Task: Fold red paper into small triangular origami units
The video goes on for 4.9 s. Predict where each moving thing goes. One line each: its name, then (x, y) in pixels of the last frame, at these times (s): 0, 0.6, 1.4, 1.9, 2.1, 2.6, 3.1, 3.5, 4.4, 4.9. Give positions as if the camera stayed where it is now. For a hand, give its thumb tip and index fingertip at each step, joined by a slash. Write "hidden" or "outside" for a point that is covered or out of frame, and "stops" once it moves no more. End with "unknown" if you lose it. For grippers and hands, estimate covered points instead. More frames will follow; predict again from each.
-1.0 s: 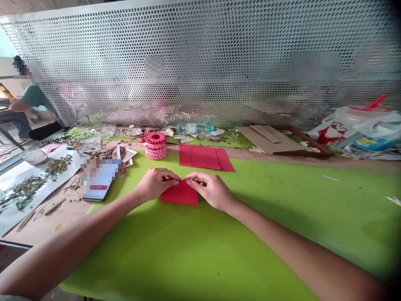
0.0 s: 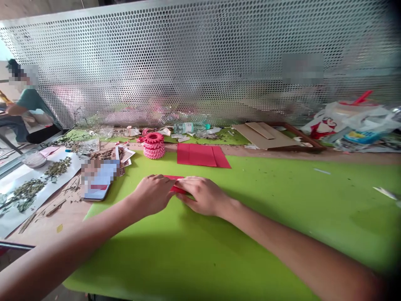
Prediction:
red paper sheet: (176, 185) (167, 184) (169, 185) (174, 185) (174, 185) (176, 182) (178, 176) stops
left hand: (171, 190)/(173, 186) (160, 211)/(164, 190) (150, 208)/(160, 190) (173, 198)/(173, 187) (173, 193)/(172, 191) (171, 184)/(171, 185) (165, 173)/(168, 161) (166, 171)/(171, 175) (119, 154)/(116, 156) (116, 160)/(111, 162)
right hand: (176, 195)/(170, 186) (171, 204)/(165, 181) (178, 202)/(178, 201) (180, 201)/(181, 202) (181, 196)/(183, 199) (178, 185)/(178, 185) (190, 175)/(190, 177) (189, 175)/(189, 178) (189, 179)/(202, 189) (189, 181)/(200, 190)

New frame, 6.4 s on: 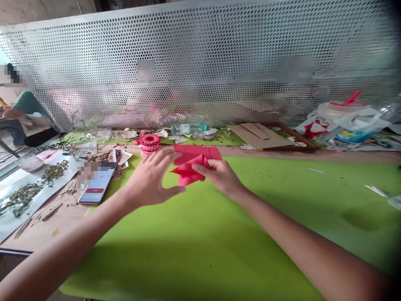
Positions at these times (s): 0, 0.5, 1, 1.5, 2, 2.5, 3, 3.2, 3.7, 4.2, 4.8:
red paper sheet: (189, 171) (177, 184) (181, 184) (183, 188) (185, 186) (184, 167) (179, 179) (178, 184) (179, 191) (184, 174) (184, 186)
left hand: (184, 185)/(183, 154) (159, 163)/(162, 156) (117, 156)/(115, 157) (113, 167)/(113, 164) (107, 148)/(107, 151) (200, 205)/(203, 191) (184, 193)/(179, 159) (182, 188)/(178, 169) (182, 188)/(181, 187) (164, 160)/(166, 160) (177, 183)/(178, 186)
right hand: (191, 167)/(196, 174) (184, 190)/(201, 195) (183, 181)/(183, 183) (184, 184)/(182, 184) (184, 179)/(181, 176) (191, 167)/(190, 162) (182, 187)/(178, 181) (182, 186)/(178, 179) (184, 186)/(182, 186) (194, 167)/(193, 171) (185, 182)/(184, 184)

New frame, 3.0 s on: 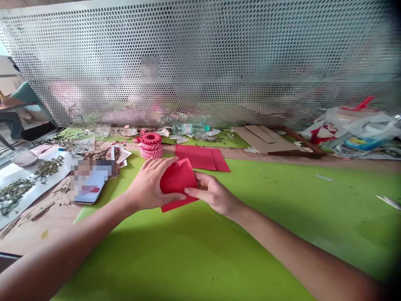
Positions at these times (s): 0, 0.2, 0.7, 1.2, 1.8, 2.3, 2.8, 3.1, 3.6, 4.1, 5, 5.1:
red paper sheet: (179, 181) (178, 187) (180, 195) (186, 176) (184, 189) (184, 181) (178, 176) (180, 176) (180, 184) (178, 191) (178, 188) (179, 187)
left hand: (184, 196)/(180, 159) (182, 191)/(178, 170) (182, 191)/(182, 189) (164, 161)/(167, 160) (178, 185)/(179, 188) (167, 170)/(170, 166) (166, 167)/(167, 171) (184, 192)/(181, 160) (154, 179)/(173, 179) (173, 190)/(176, 179) (174, 188)/(176, 174) (174, 189)/(176, 173)
right hand: (183, 190)/(178, 183) (182, 189)/(178, 181) (185, 189)/(183, 189) (196, 169)/(195, 174) (186, 185)/(185, 187) (194, 176)/(191, 178) (196, 174)/(191, 168) (189, 174)/(197, 185) (188, 197)/(189, 188) (184, 189)/(177, 178) stops

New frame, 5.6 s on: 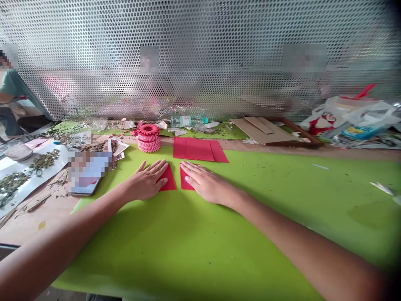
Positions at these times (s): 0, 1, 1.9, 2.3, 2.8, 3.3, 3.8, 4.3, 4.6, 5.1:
red paper sheet: (165, 177) (164, 175) (163, 174) (165, 174) (179, 179) (175, 172) (175, 170) (175, 171) (177, 174) (183, 166)
red paper half-sheet: (189, 177) (191, 175) (202, 152) stops
left hand: (167, 179)/(169, 164) (173, 183)/(171, 164) (171, 186)/(167, 160) (171, 183)/(169, 163) (178, 195)/(182, 156) (175, 170)/(176, 166) (173, 166)/(175, 162) (173, 166)/(176, 164) (174, 168)/(176, 168) (179, 173)/(175, 154)
right hand: (184, 178)/(179, 166) (182, 181)/(175, 173) (200, 154)/(194, 151) (184, 175)/(178, 171) (180, 172)/(177, 168) (181, 171)/(178, 164) (182, 171)/(179, 161) (180, 171)/(177, 166) (174, 184)/(172, 183) (178, 178)/(179, 180)

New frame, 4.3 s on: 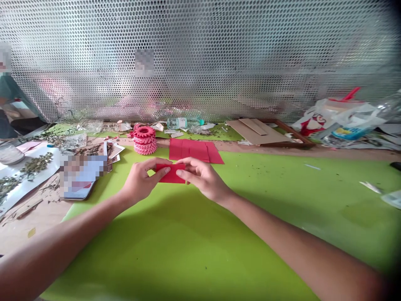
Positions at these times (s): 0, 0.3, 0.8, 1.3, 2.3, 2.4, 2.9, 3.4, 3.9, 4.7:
red paper sheet: (171, 173) (172, 176) (178, 168) (184, 162) (172, 163) (172, 167) (173, 174) (180, 166) (177, 175) (175, 178)
left hand: (168, 168)/(171, 166) (170, 170)/(172, 170) (174, 176)/(170, 156) (167, 169)/(163, 150) (173, 167)/(167, 177) (175, 169)/(170, 181) (171, 175)/(173, 173) (156, 158)/(159, 159) (170, 170)/(172, 173) (168, 171)/(170, 174)
right hand: (176, 173)/(173, 168) (169, 186)/(168, 185) (173, 180)/(174, 182) (179, 171)/(182, 177) (179, 176)/(175, 165) (181, 173)/(174, 171) (176, 175)/(177, 179) (183, 167)/(183, 170) (179, 172)/(178, 175) (181, 172)/(180, 177)

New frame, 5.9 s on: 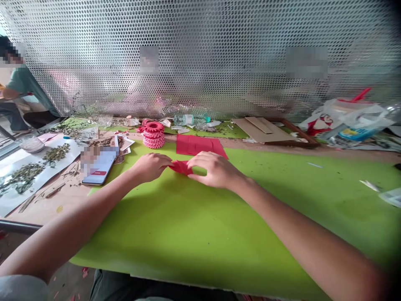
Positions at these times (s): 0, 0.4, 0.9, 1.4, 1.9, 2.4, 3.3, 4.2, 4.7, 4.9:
left hand: (164, 164)/(176, 165) (171, 169)/(177, 162) (173, 171)/(180, 163) (172, 170)/(179, 163) (172, 170)/(179, 163) (172, 171)/(179, 163) (172, 170)/(178, 163) stops
right hand: (190, 173)/(188, 169) (187, 170)/(177, 165) (187, 170)/(178, 164) (185, 170)/(178, 162) (185, 170)/(178, 162) (185, 170)/(177, 162) (186, 169)/(179, 161) (188, 170)/(179, 162) (187, 172)/(180, 162) (186, 174)/(182, 160)

